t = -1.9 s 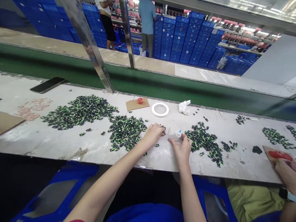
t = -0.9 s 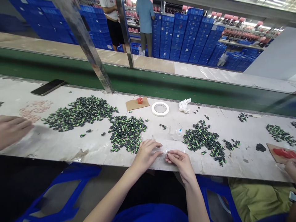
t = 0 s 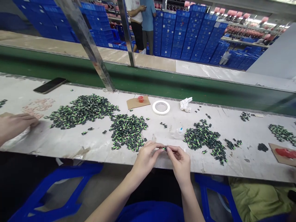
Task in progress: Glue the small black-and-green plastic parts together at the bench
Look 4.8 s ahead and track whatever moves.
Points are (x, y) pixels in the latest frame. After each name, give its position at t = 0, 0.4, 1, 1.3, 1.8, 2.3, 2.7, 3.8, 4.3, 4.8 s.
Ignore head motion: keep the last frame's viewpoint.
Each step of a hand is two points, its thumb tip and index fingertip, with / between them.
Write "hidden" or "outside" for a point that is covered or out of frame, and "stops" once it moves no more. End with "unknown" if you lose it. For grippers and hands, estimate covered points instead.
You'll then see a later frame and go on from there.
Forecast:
small glue bottle with blue nozzle: (180, 133) (180, 133) (180, 133) (180, 133) (180, 133) (180, 133) (180, 133) (175, 144) stops
black-and-green plastic part: (165, 149) (166, 151) (169, 157) (171, 157) (171, 158) hidden hidden hidden hidden hidden
small black plastic piece: (166, 148) (167, 150) (171, 157) (173, 157) (172, 158) hidden hidden hidden hidden hidden
left hand: (161, 149)/(165, 148) (164, 153)/(166, 152) (168, 159)/(171, 160) (169, 159)/(172, 158) (169, 160)/(171, 158) (145, 140)/(148, 139) (145, 137)/(149, 141) (157, 145)/(160, 145) stops
right hand: (167, 149)/(165, 149) (169, 154)/(168, 152) (171, 157)/(175, 149) (172, 159)/(176, 148) (173, 162)/(176, 153) (191, 141)/(196, 137) (173, 135)/(180, 133) (177, 140)/(177, 146) stops

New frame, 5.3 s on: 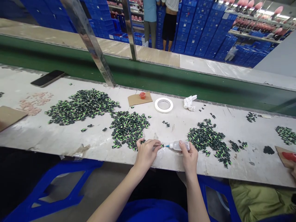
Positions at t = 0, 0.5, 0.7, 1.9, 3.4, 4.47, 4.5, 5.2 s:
small glue bottle with blue nozzle: (179, 146) (183, 137) (179, 137) stops
black-and-green plastic part: (162, 146) (162, 148) (162, 148) (163, 148) (168, 156) (170, 159) (170, 159) hidden
small black plastic piece: hidden (164, 122) (166, 123) (170, 150) (170, 157) (172, 159) (172, 159) hidden
left hand: (159, 145)/(161, 146) (159, 134)/(162, 133) (163, 122)/(166, 122) (160, 147)/(163, 148) (166, 158)/(170, 157) (166, 156)/(172, 158) (166, 156)/(172, 158) (144, 138)/(149, 138)
right hand: (181, 141)/(182, 149) (175, 140)/(187, 140) (173, 140)/(184, 138) (172, 151)/(169, 148) (171, 159)/(174, 147) (172, 160)/(177, 148) (172, 160)/(177, 148) (193, 147)/(198, 140)

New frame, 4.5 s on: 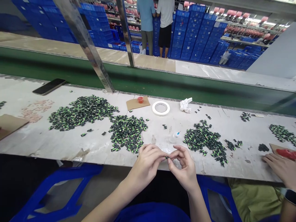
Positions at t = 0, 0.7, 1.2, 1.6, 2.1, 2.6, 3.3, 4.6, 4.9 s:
small glue bottle with blue nozzle: (176, 137) (176, 137) (175, 139) (184, 141) (184, 144) (174, 144) (173, 144) (178, 141) (177, 140)
left hand: (162, 155)/(169, 157) (142, 140)/(146, 140) (138, 152)/(146, 155) (145, 145)/(146, 148) (162, 145)/(161, 146) (158, 146)/(160, 143) (158, 146)/(159, 143) (159, 131)/(161, 132) (163, 126)/(165, 126)
right hand: (169, 159)/(173, 147) (189, 146)/(194, 139) (172, 140)/(175, 136) (181, 145)/(184, 143) (188, 143)/(185, 148) (176, 141)/(176, 149) (175, 141)/(173, 147) (172, 144)/(181, 144) (172, 145)/(184, 140)

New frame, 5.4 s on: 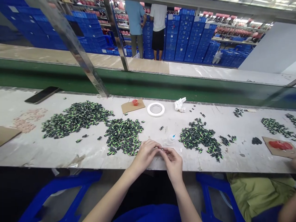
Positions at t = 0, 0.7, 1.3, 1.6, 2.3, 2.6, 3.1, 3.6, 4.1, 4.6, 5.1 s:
small glue bottle with blue nozzle: (172, 139) (172, 139) (172, 139) (172, 139) (172, 139) (172, 139) (172, 139) (172, 141) (174, 145) (166, 146) (166, 146)
black-and-green plastic part: (156, 147) (158, 148) (160, 151) (161, 152) (165, 155) (166, 155) hidden hidden hidden hidden hidden
small black plastic piece: (162, 149) (160, 150) (161, 151) (163, 152) (166, 155) (167, 155) hidden hidden hidden hidden hidden
left hand: (158, 149)/(161, 151) (153, 148)/(158, 149) (157, 151)/(161, 153) (160, 153)/(162, 151) (162, 157)/(166, 156) (164, 158)/(168, 155) (144, 147)/(146, 143) (140, 151)/(150, 151) (148, 150)/(152, 148) stops
right hand: (161, 151)/(161, 150) (162, 150)/(161, 150) (162, 153)/(161, 153) (164, 155)/(162, 156) (165, 159)/(169, 151) (166, 157)/(171, 150) (189, 146)/(193, 143) (168, 144)/(173, 141) (177, 143)/(176, 147) (168, 143)/(170, 149) (168, 143)/(170, 149)

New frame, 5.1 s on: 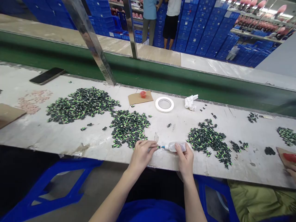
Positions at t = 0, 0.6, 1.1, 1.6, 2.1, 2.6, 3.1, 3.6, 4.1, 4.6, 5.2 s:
small glue bottle with blue nozzle: (175, 147) (175, 148) (182, 143) (181, 138) stops
black-and-green plastic part: (159, 147) (159, 147) (159, 147) (159, 147) (159, 147) (159, 147) (162, 148) (163, 151) (164, 153) (169, 161) hidden
small black plastic piece: hidden hidden hidden hidden (171, 144) (169, 149) (164, 148) (165, 151) (165, 153) (170, 161) hidden
left hand: (156, 147)/(157, 145) (156, 147)/(157, 146) (162, 127)/(165, 128) (168, 127)/(171, 127) (168, 145)/(172, 145) (152, 148)/(158, 145) (157, 148)/(161, 148) (161, 152)/(163, 152) (160, 155)/(163, 154) (163, 160)/(171, 162) (146, 138)/(149, 139)
right hand: (177, 144)/(177, 150) (176, 143)/(178, 151) (176, 143)/(186, 144) (178, 144)/(194, 140) (168, 149)/(169, 146) (171, 151)/(171, 144) (164, 150)/(162, 148) (165, 154)/(162, 154) (164, 155)/(166, 149) (167, 163)/(167, 156) (176, 143)/(183, 135)

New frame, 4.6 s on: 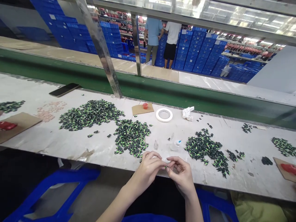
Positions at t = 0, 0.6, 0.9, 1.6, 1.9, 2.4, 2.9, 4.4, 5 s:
small glue bottle with blue nozzle: (178, 144) (178, 144) (179, 147) (175, 152) (174, 151) (174, 151) (174, 152) (179, 151) (179, 151)
small black plastic piece: hidden (169, 139) (169, 139) (169, 139) (169, 139) (169, 139) (169, 139) (168, 161) (166, 159)
left hand: (161, 165)/(169, 167) (146, 145)/(148, 147) (152, 147)/(156, 149) (156, 152)/(157, 153) (156, 152)/(157, 152) (156, 152)/(157, 152) (156, 151)/(157, 152) (166, 159)/(167, 161) (156, 152)/(160, 153)
right hand: (165, 168)/(165, 161) (173, 150)/(180, 143) (174, 148)/(179, 146) (176, 149)/(174, 154) (175, 149)/(173, 152) (174, 148)/(172, 152) (174, 148)/(172, 153) (167, 167)/(170, 163) (168, 161)/(166, 159)

